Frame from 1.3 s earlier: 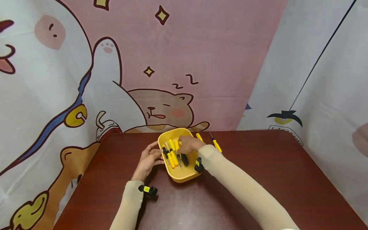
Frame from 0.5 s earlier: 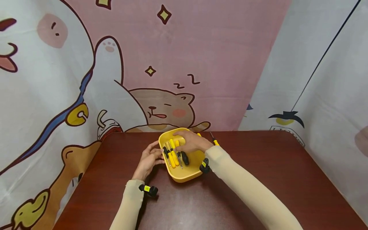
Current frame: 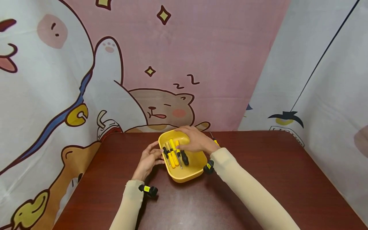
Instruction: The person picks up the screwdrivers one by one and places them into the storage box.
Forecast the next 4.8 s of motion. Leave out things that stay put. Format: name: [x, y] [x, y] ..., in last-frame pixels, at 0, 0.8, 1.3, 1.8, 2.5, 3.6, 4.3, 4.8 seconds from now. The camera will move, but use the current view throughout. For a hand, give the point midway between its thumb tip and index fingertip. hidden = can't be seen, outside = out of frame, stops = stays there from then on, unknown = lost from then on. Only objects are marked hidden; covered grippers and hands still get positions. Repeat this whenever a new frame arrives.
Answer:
yellow-handled screwdriver: [216, 142] [216, 142] [216, 142] [216, 142] [216, 144] [216, 144] [212, 140] [205, 137]
right hand: [179, 139] [200, 132] [211, 133] [216, 135] [217, 142] [216, 141] [214, 137] [208, 134]

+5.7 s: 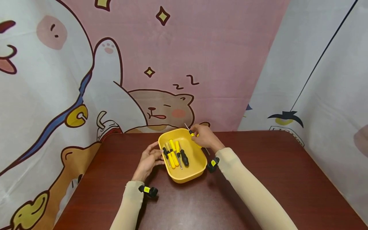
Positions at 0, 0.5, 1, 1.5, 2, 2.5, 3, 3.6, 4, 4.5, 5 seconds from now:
yellow-handled screwdriver: [193, 135] [189, 136] [186, 137] hidden hidden hidden hidden [188, 155] [187, 151] stops
right hand: [195, 134] [191, 137] [190, 138] [188, 141] [187, 145] [187, 149] [187, 149] [187, 150] [187, 149] [181, 140] [181, 135]

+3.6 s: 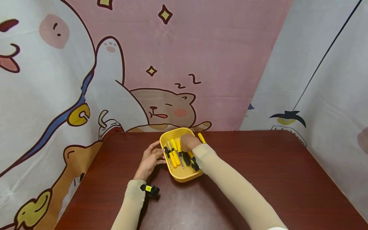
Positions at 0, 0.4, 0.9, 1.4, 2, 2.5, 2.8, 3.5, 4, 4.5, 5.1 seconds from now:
right hand: [189, 149] [188, 149] [182, 139] [183, 134] [192, 128] [200, 127] [204, 127] [206, 134] stops

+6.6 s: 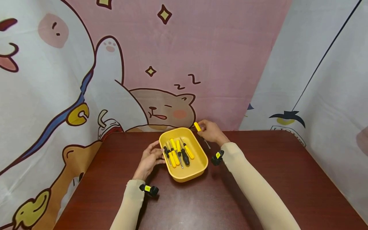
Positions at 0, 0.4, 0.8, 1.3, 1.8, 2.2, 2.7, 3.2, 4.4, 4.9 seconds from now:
yellow-handled screwdriver: [201, 133] [197, 131] [194, 131] [189, 132] [184, 131] hidden hidden hidden hidden hidden
right hand: [202, 129] [199, 128] [195, 129] [192, 131] [190, 134] [188, 135] [187, 139] [187, 141] stops

